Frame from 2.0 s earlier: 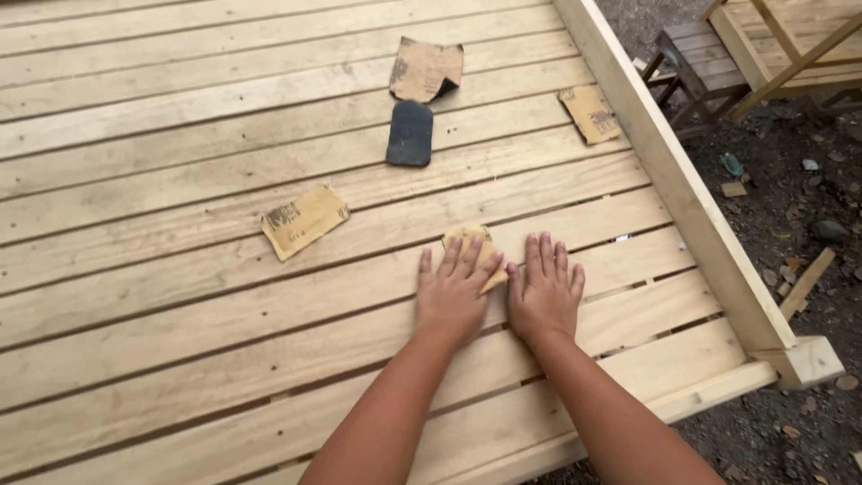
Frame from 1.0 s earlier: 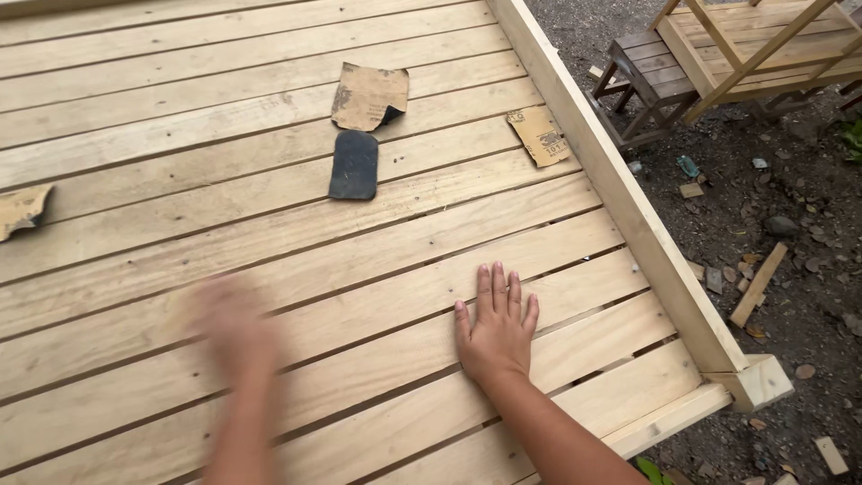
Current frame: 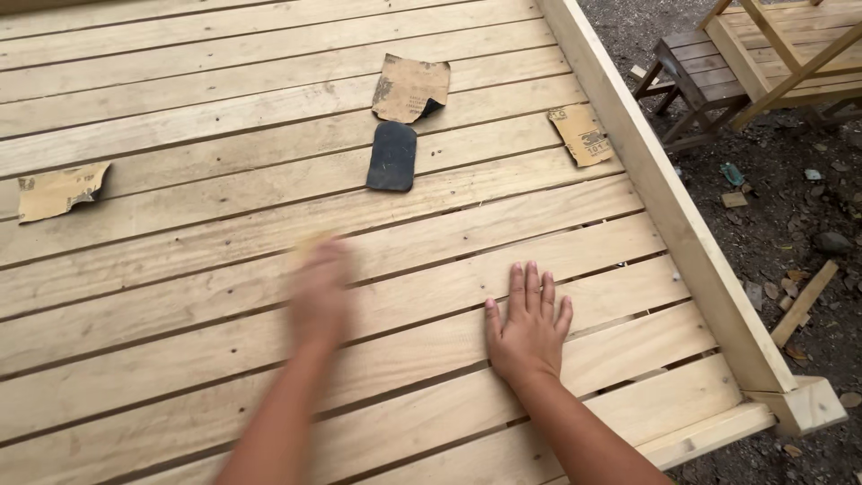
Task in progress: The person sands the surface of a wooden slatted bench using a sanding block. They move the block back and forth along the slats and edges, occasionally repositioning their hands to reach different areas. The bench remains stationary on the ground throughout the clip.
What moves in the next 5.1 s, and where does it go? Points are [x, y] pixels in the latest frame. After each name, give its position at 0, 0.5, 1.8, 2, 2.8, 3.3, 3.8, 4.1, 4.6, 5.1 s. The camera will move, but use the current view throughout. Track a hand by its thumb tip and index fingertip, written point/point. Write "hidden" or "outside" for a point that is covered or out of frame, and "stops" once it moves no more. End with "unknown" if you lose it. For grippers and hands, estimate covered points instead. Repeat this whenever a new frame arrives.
folded yellow sandpaper: [321, 256] [441, 232] [516, 234] [512, 232] [301, 346] [301, 357] [317, 335] [277, 260] [281, 252] [276, 263]
left hand: [334, 258]/[337, 253] [456, 258]/[457, 232] [256, 302]/[221, 289] [227, 314]/[190, 289] [225, 333]/[201, 299] [231, 333]/[206, 299] [230, 334]/[208, 298] [229, 333]/[209, 297] [228, 332]/[208, 298] [225, 334]/[201, 300]
right hand: [490, 302]/[521, 264] [491, 300]/[521, 264] [513, 254]/[504, 208] [488, 258]/[491, 222] [293, 387]/[275, 339] [280, 409]/[279, 347] [303, 370]/[295, 327] [263, 298]/[254, 261] [271, 289]/[262, 252] [258, 298]/[247, 260]

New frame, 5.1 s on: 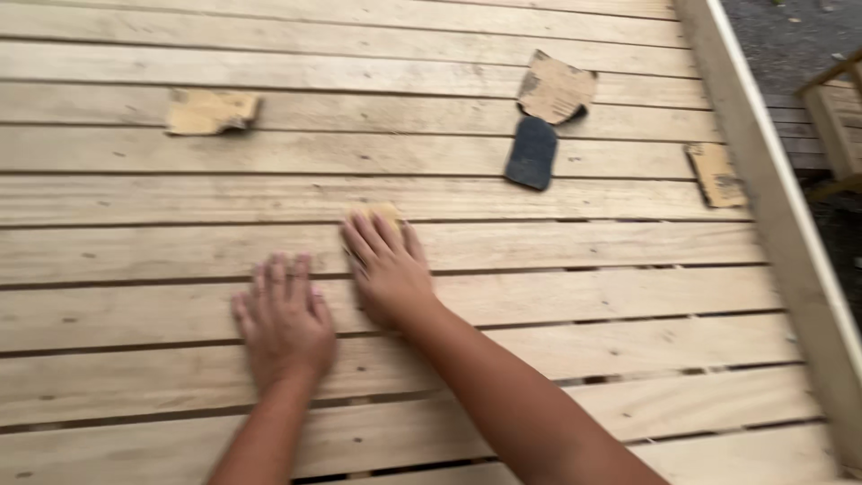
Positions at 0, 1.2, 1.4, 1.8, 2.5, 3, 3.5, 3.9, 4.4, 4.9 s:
folded yellow sandpaper: [374, 230] [529, 233] [583, 236] [458, 231] [623, 237] [444, 244] [643, 239] [378, 232] [595, 235] [375, 272]
left hand: [316, 289]/[298, 250] [289, 292]/[272, 254] [346, 278]/[315, 244] [362, 279]/[336, 243] [373, 270]/[351, 243] [373, 272]/[353, 245] [373, 270]/[360, 243] [254, 308]/[222, 276] [276, 308]/[242, 274] [292, 308]/[256, 275]
right hand: [352, 261]/[346, 221] [511, 249]/[518, 214] [562, 239]/[570, 208] [452, 257]/[447, 226] [614, 243]/[604, 214] [437, 282]/[431, 243] [608, 251]/[631, 222] [359, 267]/[358, 226] [565, 243]/[586, 216] [358, 322]/[357, 273]

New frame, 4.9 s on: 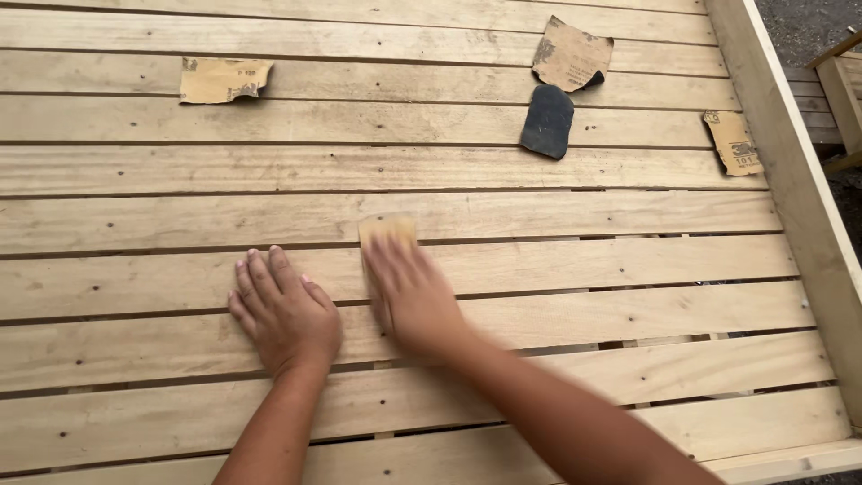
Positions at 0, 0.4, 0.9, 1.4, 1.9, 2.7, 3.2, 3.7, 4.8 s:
folded yellow sandpaper: [388, 245] [381, 219] [379, 230] [596, 240] [640, 255] [704, 259] [723, 258] [516, 254] [378, 268]
left hand: [307, 280]/[271, 248] [307, 279]/[272, 248] [301, 279]/[267, 249] [292, 277]/[258, 244] [274, 282]/[245, 261] [427, 270]/[406, 229] [422, 268]/[401, 230] [333, 280]/[306, 240] [264, 300]/[220, 271]
right hand: [372, 294]/[371, 247] [353, 254]/[363, 209] [350, 268]/[356, 220] [570, 242]/[579, 210] [616, 256]/[625, 226] [669, 253]/[690, 226] [694, 256]/[703, 226] [508, 277]/[496, 241] [363, 308]/[357, 260]

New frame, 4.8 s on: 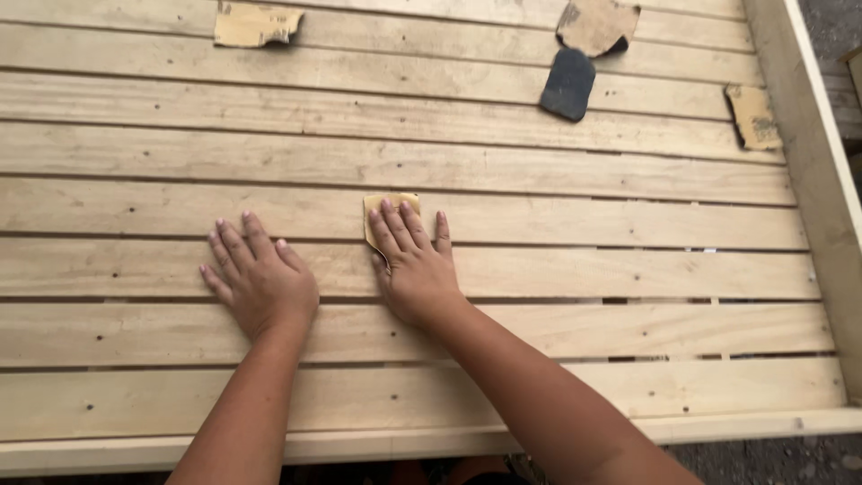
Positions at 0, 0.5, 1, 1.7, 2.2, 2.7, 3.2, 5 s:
folded yellow sandpaper: [392, 221] [390, 225] [377, 266] [519, 267] [510, 265] [566, 268] [557, 265] [431, 296]
left hand: [281, 245]/[241, 214] [315, 254]/[288, 207] [368, 291]/[373, 278] [618, 299]/[632, 246] [546, 308]/[550, 257] [593, 292]/[598, 263] [567, 294]/[579, 277] [462, 300]/[465, 275]
right hand: [375, 258]/[372, 212] [383, 263]/[377, 221] [454, 295]/[459, 253] [738, 296]/[745, 266] [700, 297]/[714, 259] [732, 292]/[737, 264] [737, 293]/[745, 263] [707, 266]/[710, 239]

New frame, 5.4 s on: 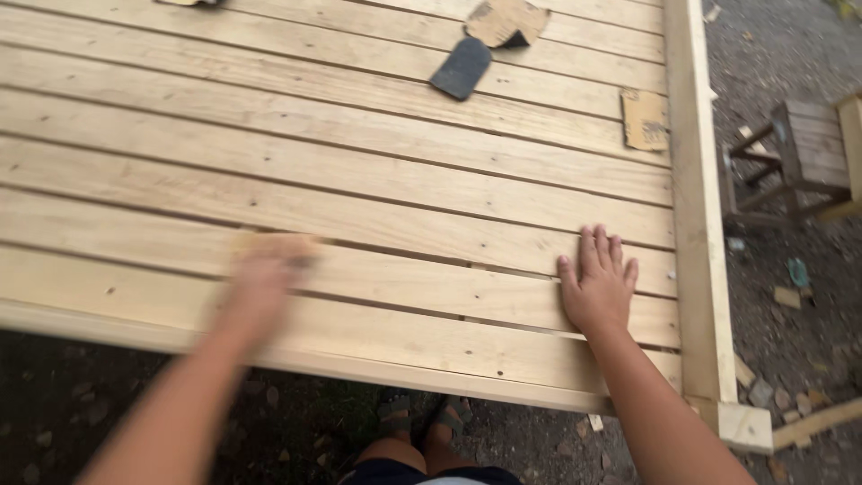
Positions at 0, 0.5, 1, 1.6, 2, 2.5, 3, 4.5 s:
folded yellow sandpaper: [279, 252] [432, 275] [397, 277] [579, 336] [547, 328] [444, 347] [298, 332] [381, 249]
left hand: [301, 267]/[312, 256] [455, 300]/[466, 274] [414, 305]/[421, 294] [581, 367]/[588, 361] [555, 374]/[566, 360] [476, 381]/[482, 356] [341, 346]/[354, 331] [389, 269]/[401, 252]
right hand: [562, 257]/[588, 226] [553, 254]/[573, 222] [563, 245]/[552, 222] [595, 243]/[565, 233] [591, 246]/[562, 235] [593, 248]/[564, 237] [568, 257]/[556, 232] [512, 230]/[517, 202]

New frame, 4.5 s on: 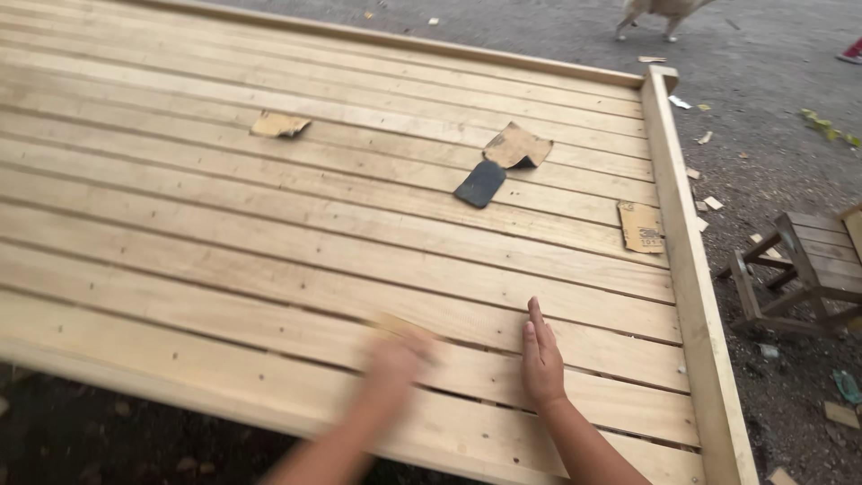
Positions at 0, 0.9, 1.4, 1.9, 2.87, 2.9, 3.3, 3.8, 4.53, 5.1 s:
folded yellow sandpaper: [405, 338] [576, 366] [562, 357] [573, 343] [579, 271] [580, 265] [606, 166] [637, 95] [562, 142] [523, 112]
left hand: [412, 358]/[424, 342] [592, 397]/[603, 364] [575, 371]/[576, 348] [596, 345]/[590, 337] [596, 281]/[584, 252] [597, 277]/[585, 248] [622, 172]/[617, 148] [652, 97]/[643, 86] [565, 124]/[548, 130] [509, 95]/[507, 105]
right hand: [528, 326]/[532, 299] [593, 353]/[593, 314] [608, 370]/[614, 322] [638, 380]/[633, 331] [773, 302]/[751, 257] [773, 296]/[751, 252] [727, 187]/[715, 149] [714, 99]/[705, 68] [667, 61]/[643, 39] [581, 45]/[550, 35]

